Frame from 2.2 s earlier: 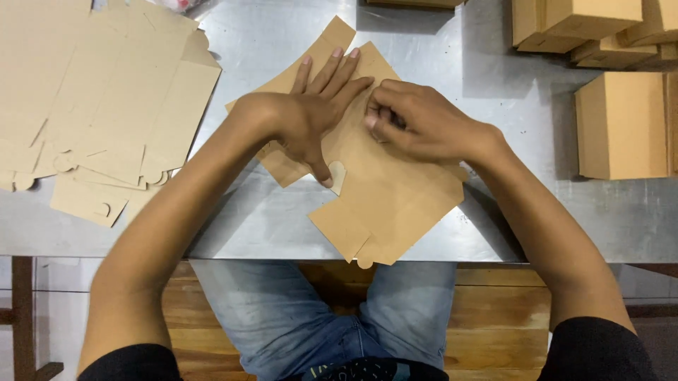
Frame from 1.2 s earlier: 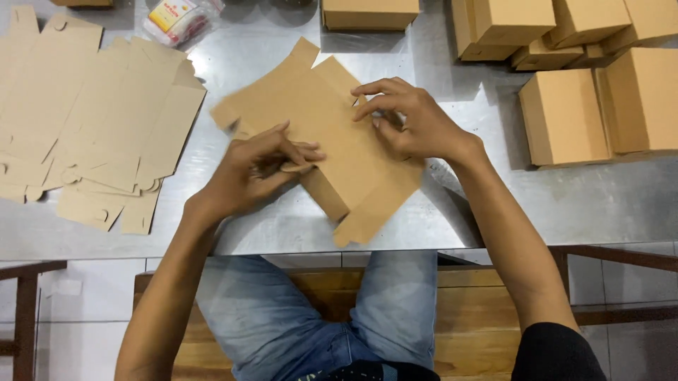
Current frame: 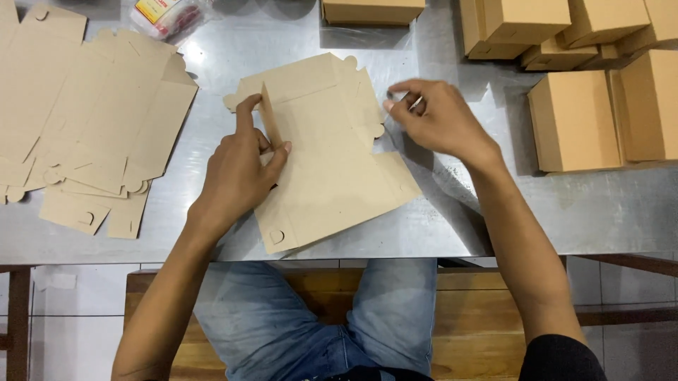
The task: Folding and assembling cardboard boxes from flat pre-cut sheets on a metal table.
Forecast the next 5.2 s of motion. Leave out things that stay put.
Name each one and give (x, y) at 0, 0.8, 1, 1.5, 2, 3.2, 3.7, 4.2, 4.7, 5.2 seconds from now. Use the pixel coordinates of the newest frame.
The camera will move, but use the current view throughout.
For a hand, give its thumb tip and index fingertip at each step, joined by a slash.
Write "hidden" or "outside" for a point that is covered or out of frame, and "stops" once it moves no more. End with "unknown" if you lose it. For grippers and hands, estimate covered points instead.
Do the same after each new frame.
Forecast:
pre-cut cardboard box sheet: (323, 159) (334, 148) (334, 165) (329, 152) (325, 150) (328, 159) stops
left hand: (288, 148)/(263, 102) (279, 120)/(287, 116) (287, 136)/(279, 94) (326, 133)/(337, 76) (361, 155)/(362, 101) (367, 167)/(365, 110) stops
right hand: (386, 103)/(387, 95) (402, 94)/(400, 82) (389, 107)/(391, 71) (383, 111)/(394, 112) (364, 122)/(371, 60) (375, 96)/(387, 47) (375, 104)/(386, 46) (369, 128)/(379, 49) (369, 127)/(379, 50) (374, 98)/(384, 48)

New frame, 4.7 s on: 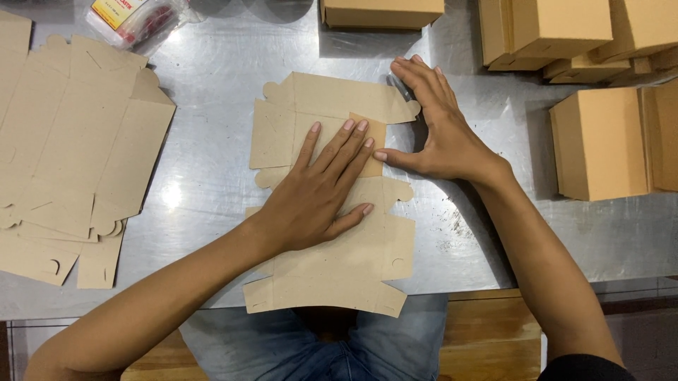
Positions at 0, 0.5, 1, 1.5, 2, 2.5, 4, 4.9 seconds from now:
left hand: (375, 205)/(375, 140) (375, 206)/(375, 139) (373, 207)/(372, 139) (370, 206)/(368, 141) (372, 201)/(364, 143) (267, 156)/(230, 99) (285, 136)/(295, 77) (296, 120)/(289, 63)
right hand: (376, 156)/(389, 67) (382, 122)/(394, 64) (381, 134)/(391, 65) (375, 174)/(374, 78) (375, 131)/(378, 75) (379, 117)/(375, 93) (320, 113)/(344, 130) (302, 136)/(299, 67)

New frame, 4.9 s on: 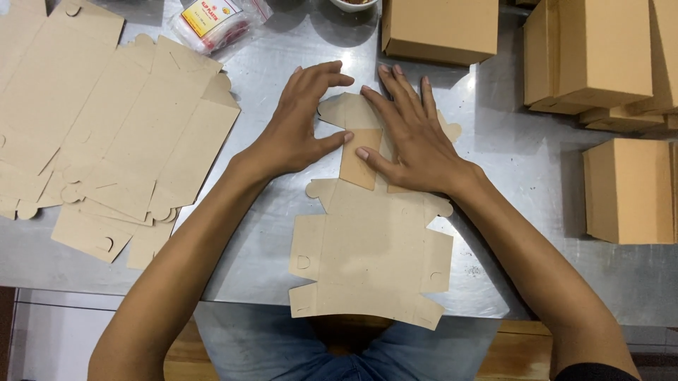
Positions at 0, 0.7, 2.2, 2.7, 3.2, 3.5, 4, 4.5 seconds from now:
left hand: (351, 135)/(354, 84) (343, 181)/(360, 94) (350, 149)/(353, 82) (348, 165)/(355, 84) (346, 171)/(355, 84) (348, 158)/(356, 88) (349, 137)/(354, 89) (345, 125)/(343, 89)
right hand: (357, 151)/(362, 88) (356, 153)/(362, 89) (375, 132)/(367, 89) (373, 132)/(367, 90) (373, 132)/(367, 90) (374, 131)/(366, 90) (372, 133)/(367, 90) (438, 109)/(440, 118)

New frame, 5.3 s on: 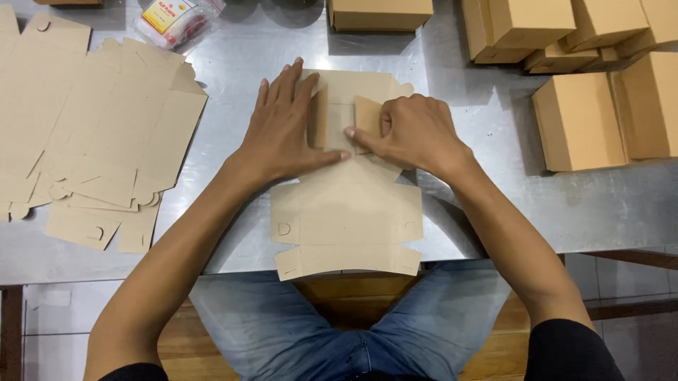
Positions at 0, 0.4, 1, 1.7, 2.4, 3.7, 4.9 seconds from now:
pre-cut cardboard box sheet: (346, 175) (349, 151) (348, 70) (349, 113) (353, 126) stops
left hand: (348, 158)/(315, 74) (296, 111)/(285, 88) (245, 45)/(231, 40) (282, 122)/(296, 140) (325, 172)/(353, 144) (365, 186)/(362, 167) (367, 191)/(378, 160)
right hand: (349, 130)/(399, 143) (418, 95)/(430, 109) (459, 43)/(454, 23) (438, 127)/(415, 127) (388, 181)/(354, 152) (423, 57)/(424, 53) (392, 151)/(401, 57)

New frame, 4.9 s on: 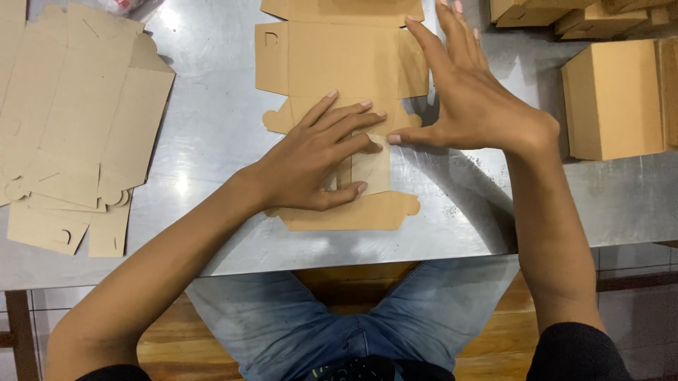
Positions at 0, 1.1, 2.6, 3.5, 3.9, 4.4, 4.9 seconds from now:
right hand: (393, 141)/(406, 22) (386, 161)/(395, 33) (391, 166)/(392, 46) (385, 136)/(384, 35) (384, 145)/(382, 48) (387, 165)/(378, 60) (382, 185)/(372, 61)

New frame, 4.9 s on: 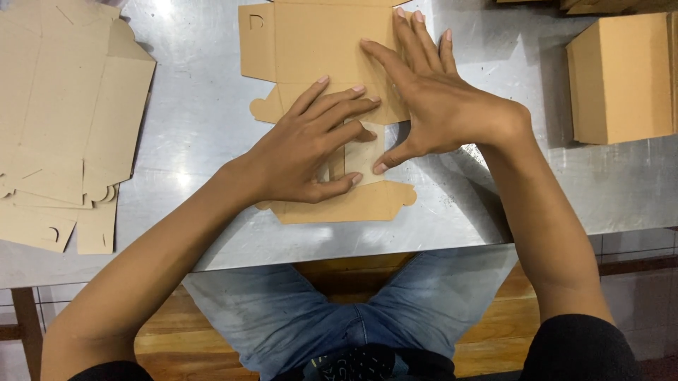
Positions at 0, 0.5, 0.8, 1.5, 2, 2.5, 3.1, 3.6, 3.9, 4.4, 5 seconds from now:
left hand: (361, 179)/(370, 140) (360, 179)/(369, 140) (362, 179)/(370, 140) (281, 129)/(327, 86) (282, 141)/(274, 34) (287, 139)/(276, 27) (294, 149)/(291, 39) (290, 173)/(294, 50) (293, 185)/(293, 51) (288, 175)/(295, 55) (288, 152)/(297, 58)
right hand: (376, 174)/(364, 42) (375, 183)/(360, 45) (376, 184)/(359, 47) (379, 153)/(366, 56) (364, 110)/(332, 95) (345, 131)/(301, 137) (334, 129)/(303, 146) (338, 130)/(303, 144) (339, 132)/(303, 144) (338, 130)/(303, 144) (333, 129)/(302, 144)

